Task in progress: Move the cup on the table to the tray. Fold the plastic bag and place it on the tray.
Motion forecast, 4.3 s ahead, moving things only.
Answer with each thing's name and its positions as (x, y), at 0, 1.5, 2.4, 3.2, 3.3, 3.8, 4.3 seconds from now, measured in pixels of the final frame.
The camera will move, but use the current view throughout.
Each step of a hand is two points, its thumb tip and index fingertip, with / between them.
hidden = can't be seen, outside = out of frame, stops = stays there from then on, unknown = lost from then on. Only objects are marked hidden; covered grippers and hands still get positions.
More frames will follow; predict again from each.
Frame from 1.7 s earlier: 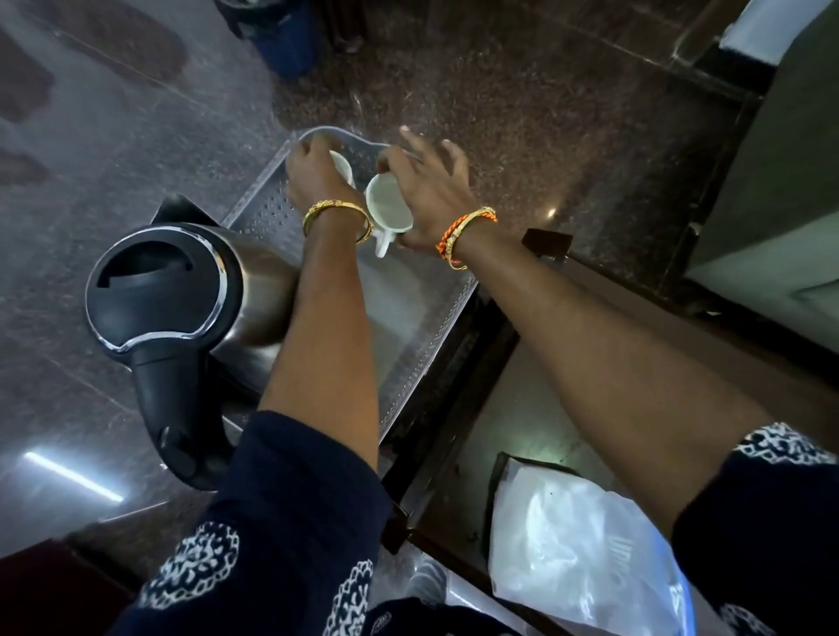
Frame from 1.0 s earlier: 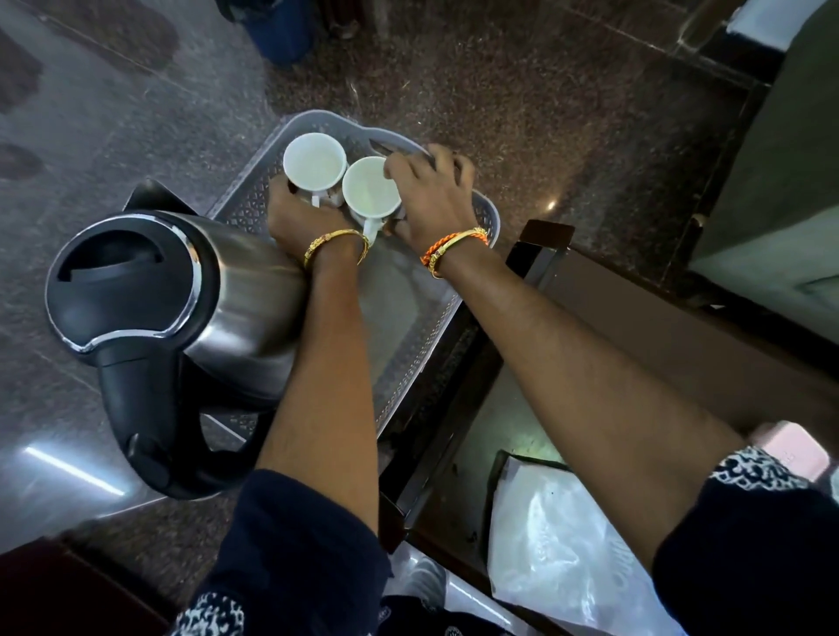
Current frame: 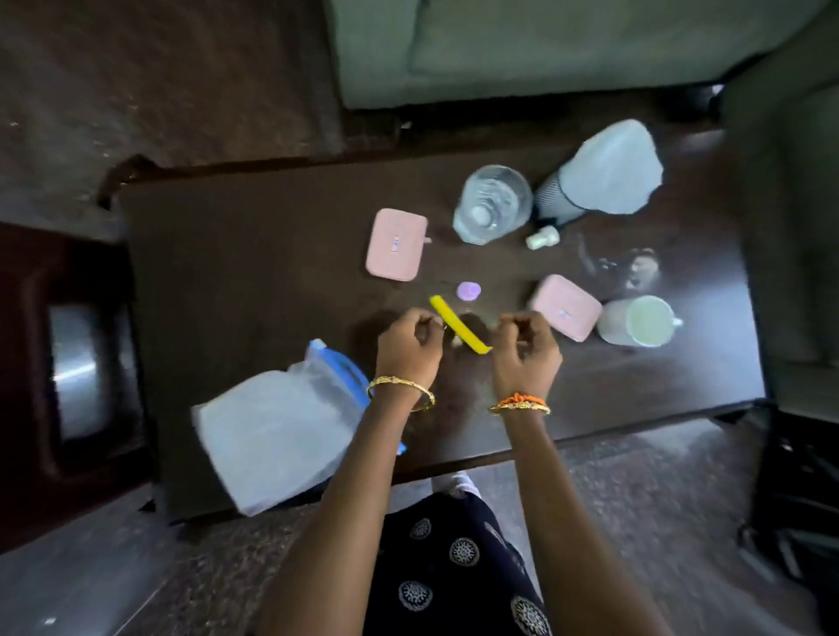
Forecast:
large white mug: (638, 321) (486, 351) outside outside outside outside outside
plastic bag with blue zipper: (282, 430) (282, 430) (282, 430) (282, 430) (282, 430) (282, 430) (300, 423)
left hand: (434, 320)/(438, 325) (454, 350)/(458, 332) outside outside outside (33, 330)/(57, 325) (324, 397)/(290, 347)
right hand: (510, 327)/(501, 322) (501, 374)/(506, 394) outside outside outside (144, 314)/(121, 326) (357, 426)/(409, 410)

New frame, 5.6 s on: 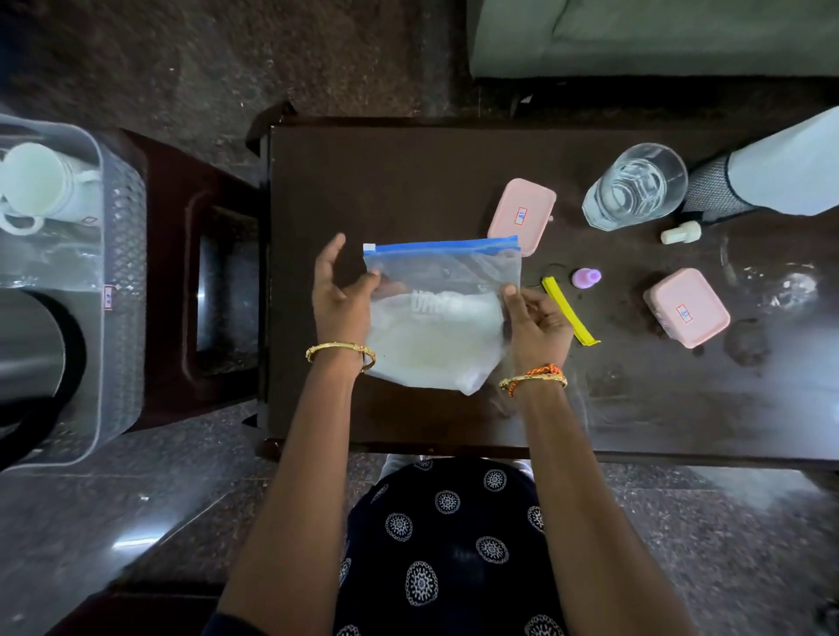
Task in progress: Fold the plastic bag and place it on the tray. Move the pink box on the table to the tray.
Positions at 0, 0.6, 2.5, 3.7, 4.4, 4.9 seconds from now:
plastic bag with blue zipper: (439, 315) (407, 338) outside hidden hidden (21, 196)
pink lidded box: (522, 215) (522, 215) (522, 215) (522, 215) (517, 217) (410, 288)
pink lidded box: (688, 307) (688, 307) (688, 307) (688, 307) (682, 308) (537, 316)
left hand: (382, 276)/(357, 240) (362, 300)/(356, 299) outside (509, 311)/(508, 306) (517, 243)/(506, 255) (396, 314)/(400, 323)
right hand: (508, 288)/(507, 297) (438, 316)/(453, 312) outside (569, 330)/(559, 350) (720, 341)/(707, 345) (579, 333)/(567, 330)

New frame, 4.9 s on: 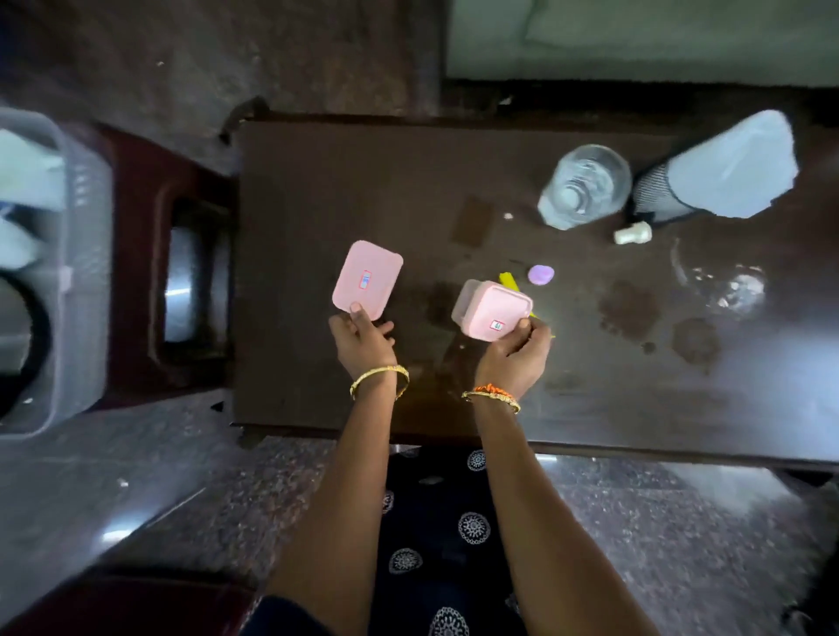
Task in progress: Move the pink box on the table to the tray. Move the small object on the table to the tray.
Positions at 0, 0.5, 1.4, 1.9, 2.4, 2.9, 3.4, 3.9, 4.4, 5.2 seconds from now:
pink lidded box: (367, 279) outside (59, 271) (60, 279) hidden hidden hidden hidden hidden hidden
pink lidded box: (494, 311) (104, 192) outside (11, 240) stops
small purple bottle: (540, 274) (540, 274) (540, 274) (540, 274) (540, 274) (540, 274) (541, 273) (541, 272) (279, 285) (63, 343)
small white bottle: (633, 233) (633, 233) (633, 233) (633, 233) (633, 233) (633, 233) (624, 236) (599, 269) (370, 263) (46, 302)
left hand: (352, 304)/(357, 313) outside/(19, 320) (29, 286)/(56, 295) (16, 258)/(20, 280) (9, 273)/outside (428, 292)/(428, 293) (555, 284)/(564, 260) (543, 278)/(545, 268) (279, 289)/(259, 274) (56, 344)/(8, 336)
right hand: (526, 326)/(517, 324) (160, 184)/(169, 188) outside (15, 187)/(28, 186) (95, 195)/(101, 199) (474, 275)/(468, 292) (643, 261)/(640, 221) (601, 270)/(608, 268) (360, 272)/(366, 255) (20, 288)/(12, 286)

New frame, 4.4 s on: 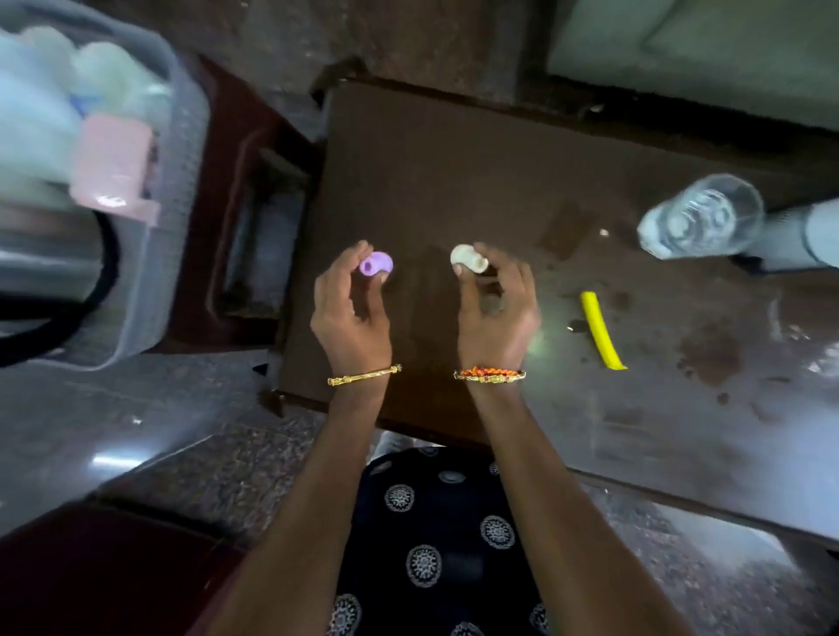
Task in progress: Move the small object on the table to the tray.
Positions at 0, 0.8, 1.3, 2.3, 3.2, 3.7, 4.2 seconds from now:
small purple bottle: (376, 264) (139, 279) (165, 265) (139, 273) stops
small white bottle: (469, 258) (132, 234) (170, 243) (147, 243) (147, 243) hidden hidden
yellow bag clip: (602, 330) hidden hidden (595, 315) (374, 277) (99, 278) (129, 287)
left hand: (378, 269)/(361, 248) (135, 279)/(90, 261) (147, 269)/(111, 242) (431, 326)/(438, 324) (329, 314)/(339, 314) (230, 358)/(238, 353) (128, 341)/(196, 336)
right hand: (464, 267)/(474, 250) (115, 215)/(106, 211) (133, 214)/(132, 209) (573, 325)/(596, 329) (350, 302)/(363, 299) (86, 244)/(82, 236) (104, 247)/(95, 245)

